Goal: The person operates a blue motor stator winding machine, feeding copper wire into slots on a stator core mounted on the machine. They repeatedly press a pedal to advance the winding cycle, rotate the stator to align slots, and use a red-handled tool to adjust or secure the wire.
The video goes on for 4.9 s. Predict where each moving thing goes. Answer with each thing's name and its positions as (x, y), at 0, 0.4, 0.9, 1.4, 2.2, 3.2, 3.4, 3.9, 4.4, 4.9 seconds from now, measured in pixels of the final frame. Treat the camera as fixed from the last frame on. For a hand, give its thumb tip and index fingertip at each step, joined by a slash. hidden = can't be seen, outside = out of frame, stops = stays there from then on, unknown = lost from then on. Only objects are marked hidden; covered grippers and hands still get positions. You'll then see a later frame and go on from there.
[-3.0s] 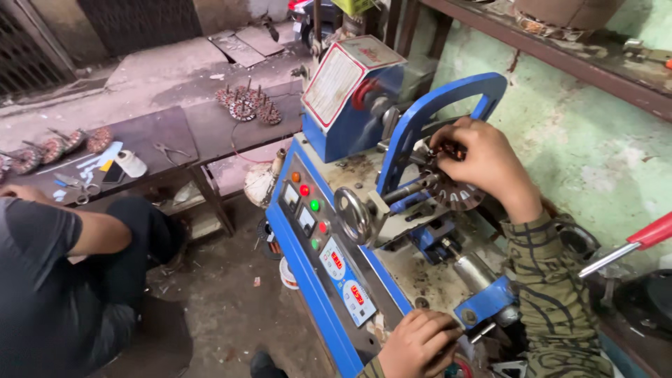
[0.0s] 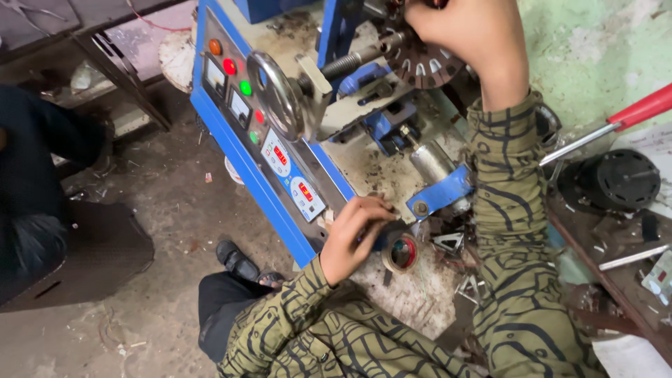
left hand: (382, 223)/(385, 212) (333, 197)/(328, 172) (390, 215)/(394, 204) (387, 214)/(391, 203) stops

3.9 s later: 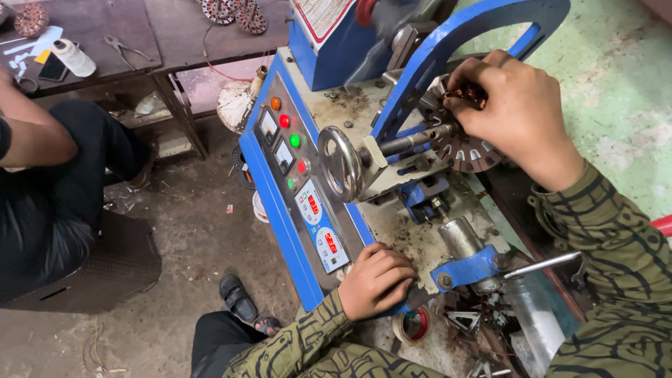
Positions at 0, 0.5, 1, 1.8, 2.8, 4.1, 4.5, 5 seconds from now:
metal lever with red handle: (576, 256) (576, 256) (576, 256) (576, 256) (576, 256) (576, 256) (576, 256) (623, 241)
right hand: (449, 101)/(456, 86) (454, 102)/(454, 82) (457, 103)/(456, 84) (458, 102)/(456, 84) (458, 104)/(456, 83) (467, 103)/(471, 80) (652, 161)/outside (567, 243)/(562, 230)

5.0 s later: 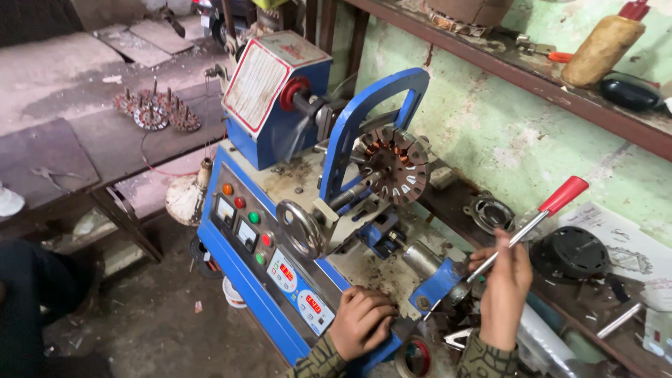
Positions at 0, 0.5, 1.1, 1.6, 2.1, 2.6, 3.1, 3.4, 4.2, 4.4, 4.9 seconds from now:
round slotted stator core with copper windings: (392, 165) (392, 165) (392, 165) (395, 161) (402, 168) (410, 171) (405, 169) (399, 164) (399, 162) (399, 161) (397, 157)
metal lever with red handle: (531, 225) (542, 230) (535, 221) (521, 294) (476, 345) (479, 344) (510, 321) (528, 281) (544, 238) (543, 221) (532, 226)
left hand: (388, 319)/(393, 310) (390, 318)/(394, 308) (391, 315)/(394, 300) (372, 177)/(378, 177) (382, 190)/(388, 181) (379, 182)/(367, 164) (384, 191)/(379, 176) (381, 187)/(389, 184) (382, 176)/(381, 162) (383, 173)/(382, 161) (383, 163)/(364, 145)
right hand: (502, 239)/(496, 229) (509, 253)/(503, 247) (510, 240)/(499, 239) (487, 290)/(482, 286) (456, 323)/(463, 311) (468, 329)/(470, 323) (487, 306)/(484, 298) (493, 282)/(490, 274) (508, 254)/(498, 252) (517, 241)/(502, 240) (523, 222)/(529, 227)

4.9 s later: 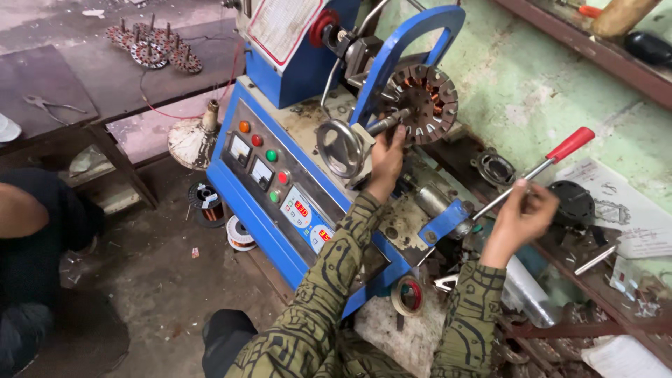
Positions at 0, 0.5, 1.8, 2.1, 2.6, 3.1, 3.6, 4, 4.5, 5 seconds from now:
metal lever with red handle: (536, 171) (502, 199) stops
left hand: (407, 106)/(387, 91) (408, 103)/(388, 88) (284, 229)/(282, 206) (285, 229)/(281, 206) (411, 259)/(414, 238) (406, 256)/(411, 243) (401, 259)/(408, 242) stops
right hand: (526, 171)/(530, 176) (409, 92)/(414, 67) (410, 86)/(414, 88) (404, 83)/(409, 87) (400, 78)/(403, 80) (393, 74)/(398, 78) (383, 73)/(388, 76) (375, 78)/(374, 74) (408, 87)/(405, 74) (405, 90)/(405, 79)

